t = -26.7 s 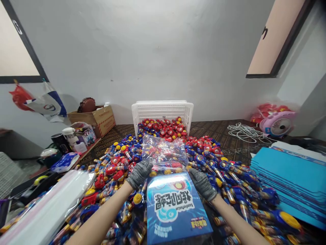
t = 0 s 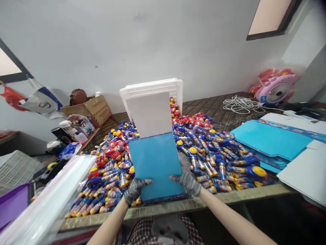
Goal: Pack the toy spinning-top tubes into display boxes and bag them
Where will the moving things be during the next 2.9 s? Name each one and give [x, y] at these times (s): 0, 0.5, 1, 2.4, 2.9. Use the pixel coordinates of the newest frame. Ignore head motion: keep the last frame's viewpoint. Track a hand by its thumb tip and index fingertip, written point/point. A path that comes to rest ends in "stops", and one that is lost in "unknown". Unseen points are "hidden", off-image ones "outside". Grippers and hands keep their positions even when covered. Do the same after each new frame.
open display box with white lid: [154, 142] [143, 141] [151, 141] [156, 139] [156, 139]
teal cardboard insert: [156, 167] [155, 169] [159, 175] [164, 175] [164, 175]
left hand: [151, 180]/[151, 169] [143, 167]/[140, 156] [141, 144]/[145, 146] [207, 154]/[206, 152] unknown

